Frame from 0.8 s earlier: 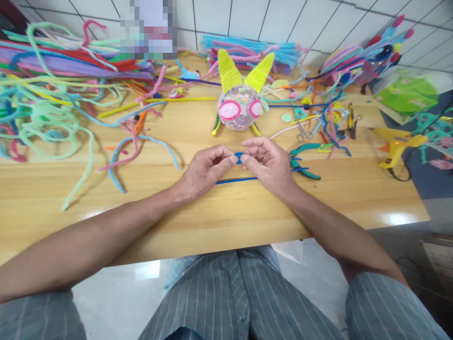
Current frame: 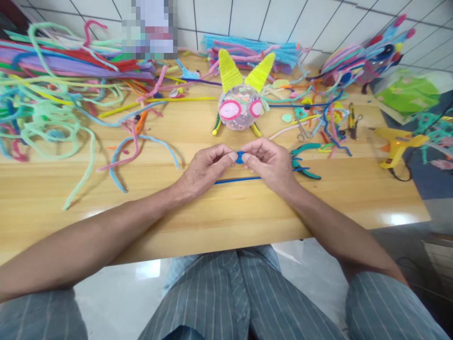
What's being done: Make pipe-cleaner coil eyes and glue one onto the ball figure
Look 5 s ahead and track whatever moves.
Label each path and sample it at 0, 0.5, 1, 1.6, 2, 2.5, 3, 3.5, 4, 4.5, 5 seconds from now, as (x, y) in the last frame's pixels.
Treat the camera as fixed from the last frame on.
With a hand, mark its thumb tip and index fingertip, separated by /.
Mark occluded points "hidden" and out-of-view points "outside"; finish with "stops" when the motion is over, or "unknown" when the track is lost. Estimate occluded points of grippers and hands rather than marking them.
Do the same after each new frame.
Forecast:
blue pipe-cleaner coil: (239, 157) (239, 158) (228, 140) (191, 132) (189, 131) (188, 132) (191, 131) (185, 131) (187, 131) (185, 129) (184, 128)
left hand: (242, 156)/(234, 165) (241, 157)/(233, 165) (230, 145)/(220, 151) (182, 126)/(176, 133) (194, 136)/(186, 133) (191, 136)/(188, 132) (187, 131)/(184, 131) (180, 122)/(179, 119) (187, 135)/(188, 137) (191, 149)/(192, 133) (185, 136)/(175, 117)
right hand: (238, 157)/(242, 153) (238, 158)/(242, 148) (244, 150)/(245, 142) (243, 157)/(242, 152) (240, 170)/(236, 167) (253, 211)/(246, 218) (266, 197)/(261, 203) (269, 189)/(263, 195) (271, 189)/(265, 194) (271, 189)/(266, 196) (264, 187)/(260, 192)

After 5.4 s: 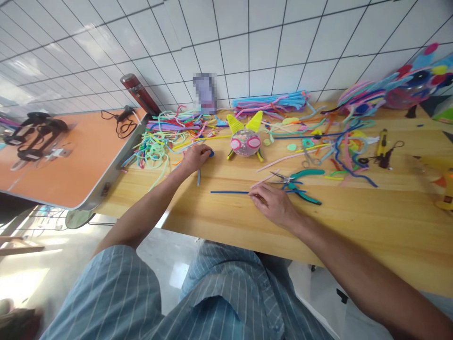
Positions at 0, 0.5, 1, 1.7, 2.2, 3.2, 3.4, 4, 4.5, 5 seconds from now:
long dark blue pipe cleaner: (248, 193) (248, 193) (248, 193) (248, 193) (257, 193) (260, 178) (260, 178) (257, 193) (264, 195) (240, 162)
left hand: (209, 153)/(212, 154) (211, 167)/(214, 152) (212, 170)/(214, 153) (205, 168)/(210, 171) (207, 172)/(211, 173) (208, 173)/(212, 175) (208, 173)/(212, 175) (203, 165)/(207, 167) (199, 164)/(205, 166) (204, 168)/(207, 168)
right hand: (254, 195)/(250, 197) (253, 196)/(249, 198) (249, 196)/(245, 198) (225, 198)/(222, 201) (304, 181)/(306, 180) (316, 182)/(314, 183) (289, 185)/(289, 181) (284, 196)/(283, 197) (300, 184)/(300, 181) (265, 180)/(265, 184)

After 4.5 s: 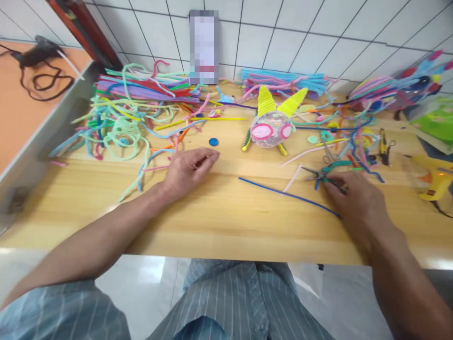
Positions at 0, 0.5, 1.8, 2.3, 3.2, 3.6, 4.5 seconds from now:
long dark blue pipe cleaner: (292, 195) (274, 157) stops
short pale pink pipe cleaner: (292, 178) (289, 183) (279, 179) (267, 179) hidden hidden (262, 182)
left hand: (212, 158)/(216, 159) (214, 162)/(214, 162) (248, 183)/(239, 188) (261, 193)/(249, 195) (253, 196)/(246, 196) (251, 192)/(245, 194) (254, 183)/(245, 187)
right hand: (324, 181)/(323, 178) (288, 178)/(285, 181) (276, 172)/(269, 174) (265, 186)/(262, 187) (255, 188)/(255, 190) (258, 187)/(257, 191) (259, 180)/(255, 182)

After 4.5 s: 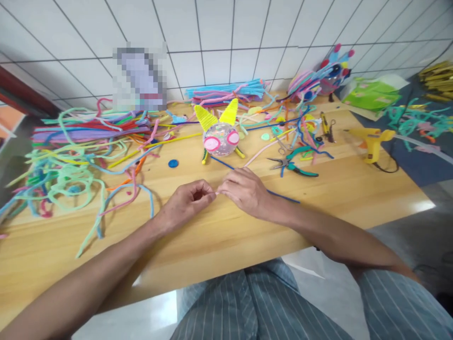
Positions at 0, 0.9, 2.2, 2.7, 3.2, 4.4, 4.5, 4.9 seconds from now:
short pale pink pipe cleaner: (217, 193) (216, 192) (218, 193) (217, 193) (217, 195) (213, 190) (211, 186) (217, 190)
left hand: (215, 194)/(211, 200) (214, 187)/(210, 192) (217, 192)/(211, 195) (217, 193)/(209, 198) (217, 197)/(211, 200) (211, 193)/(208, 198) (209, 187)/(206, 192) (204, 177)/(202, 185)
right hand: (220, 189)/(218, 193) (215, 191)/(217, 193) (221, 193)/(221, 198) (221, 193)/(221, 198) (220, 193)/(221, 196) (220, 192)/(218, 195) (215, 189)/(217, 192) (206, 184)/(211, 187)

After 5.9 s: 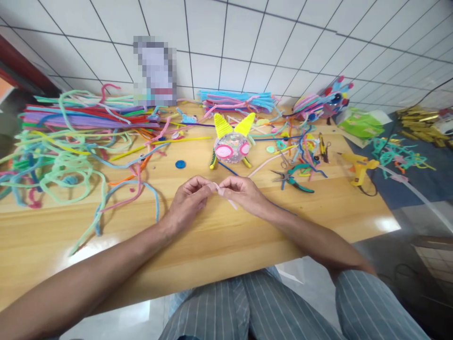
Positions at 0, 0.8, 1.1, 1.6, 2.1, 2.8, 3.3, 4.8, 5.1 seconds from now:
short pale pink pipe cleaner: (224, 195) (221, 193) (223, 199) (222, 194) (231, 203) (223, 196) (227, 198) (223, 199) (229, 205)
left hand: (217, 187)/(211, 190) (222, 193)/(215, 197) (219, 189)/(213, 194) (222, 194)/(215, 197) (222, 197)/(217, 199) (219, 187)/(215, 192) (221, 194)/(215, 197) (221, 190)/(216, 195) (221, 196)/(219, 199)
right hand: (216, 193)/(220, 195) (222, 194)/(225, 199) (217, 195)/(219, 196) (222, 195)/(224, 197) (222, 198)/(226, 200) (217, 192)/(222, 195) (220, 193)/(223, 196) (219, 195)/(224, 199) (224, 199)/(228, 202)

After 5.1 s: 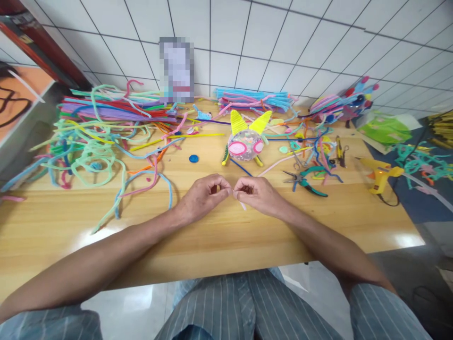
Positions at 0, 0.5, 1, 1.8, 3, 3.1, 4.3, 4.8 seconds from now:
short pale pink pipe cleaner: (240, 201) (234, 190) (228, 188) (233, 190) (230, 189) (230, 188) stops
right hand: (235, 194)/(238, 198) (230, 187)/(233, 193) (233, 188)/(234, 192) (234, 191)/(236, 194) (229, 187)/(231, 193) (230, 187)/(232, 193) (234, 187)/(234, 190) (230, 185)/(235, 188)

